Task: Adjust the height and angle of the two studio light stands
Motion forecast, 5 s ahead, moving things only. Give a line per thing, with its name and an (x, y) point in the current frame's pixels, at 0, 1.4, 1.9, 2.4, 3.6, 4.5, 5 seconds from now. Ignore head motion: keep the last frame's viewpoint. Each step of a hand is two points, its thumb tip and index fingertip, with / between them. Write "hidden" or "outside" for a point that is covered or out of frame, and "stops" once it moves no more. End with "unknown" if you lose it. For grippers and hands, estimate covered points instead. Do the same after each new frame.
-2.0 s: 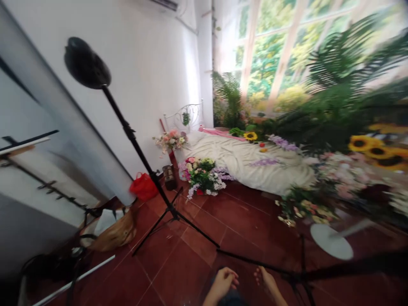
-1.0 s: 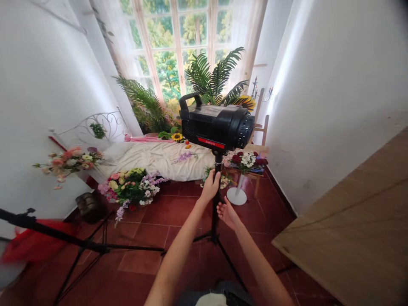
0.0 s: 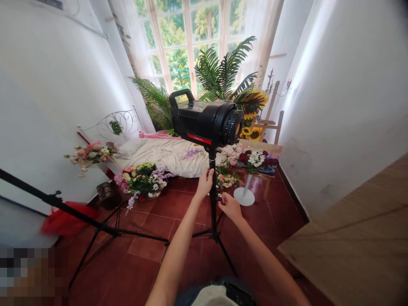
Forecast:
black studio light with red stripe on tripod stand: (212, 173) (212, 171) (212, 166) (212, 127) (212, 125) stops
left hand: (213, 170)/(216, 171) (201, 172)/(207, 172) (215, 192)/(212, 184) (219, 179)/(215, 185) stops
right hand: (220, 203)/(223, 203) (206, 188)/(208, 186) unknown

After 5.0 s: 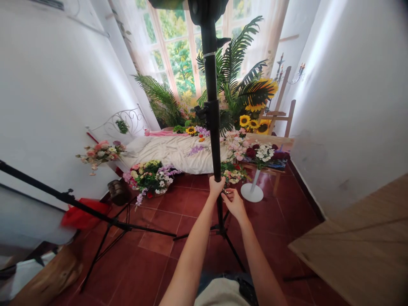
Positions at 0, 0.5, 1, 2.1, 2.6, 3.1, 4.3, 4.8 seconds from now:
black studio light with red stripe on tripod stand: (214, 117) (213, 117) (214, 116) (213, 115) (212, 115) (214, 115) (234, 123) hidden
left hand: (225, 178)/(222, 182) (225, 178)/(222, 183) (224, 178)/(222, 182) (225, 178)/(222, 182) (226, 177)/(223, 183) (225, 177)/(222, 182) (181, 223)/(181, 225) unknown
right hand: (223, 194)/(226, 191) (228, 193)/(227, 192) (222, 199)/(225, 189) (225, 193)/(224, 194) (225, 190)/(225, 193) (222, 194)/(224, 193) (216, 200)/(221, 193) unknown

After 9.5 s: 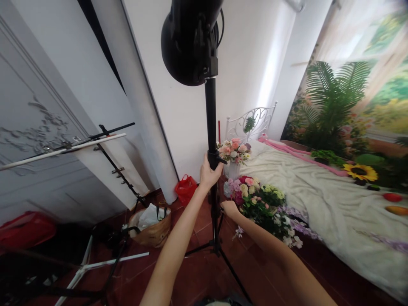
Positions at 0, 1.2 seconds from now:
round black lamp on tripod stand: (213, 158) (215, 191)
left hand: (222, 162)/(216, 156) (223, 195)/(219, 195)

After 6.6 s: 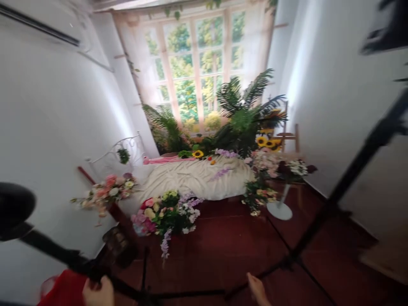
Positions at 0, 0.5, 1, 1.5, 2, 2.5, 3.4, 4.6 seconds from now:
black studio light with red stripe on tripod stand: (376, 140) (376, 140) (376, 140) (379, 121) (380, 122) (379, 127) (354, 170) (350, 177)
left hand: (110, 268)/(105, 268) (328, 289)/(317, 283) outside/(391, 126) outside outside outside (385, 168)/(370, 165) (368, 176)/(356, 170)
right hand: (244, 270)/(248, 282) (375, 227)/(377, 238) (379, 206)/(381, 213) (365, 200)/(379, 211) (364, 197)/(374, 209) (364, 203)/(372, 207) (366, 203)/(363, 202) (364, 197)/(362, 204)

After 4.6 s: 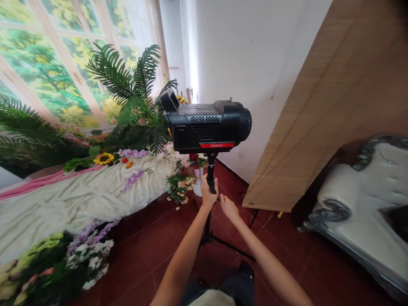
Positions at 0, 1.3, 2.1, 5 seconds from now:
black studio light with red stripe on tripod stand: (210, 178) (210, 177) (220, 178) hidden

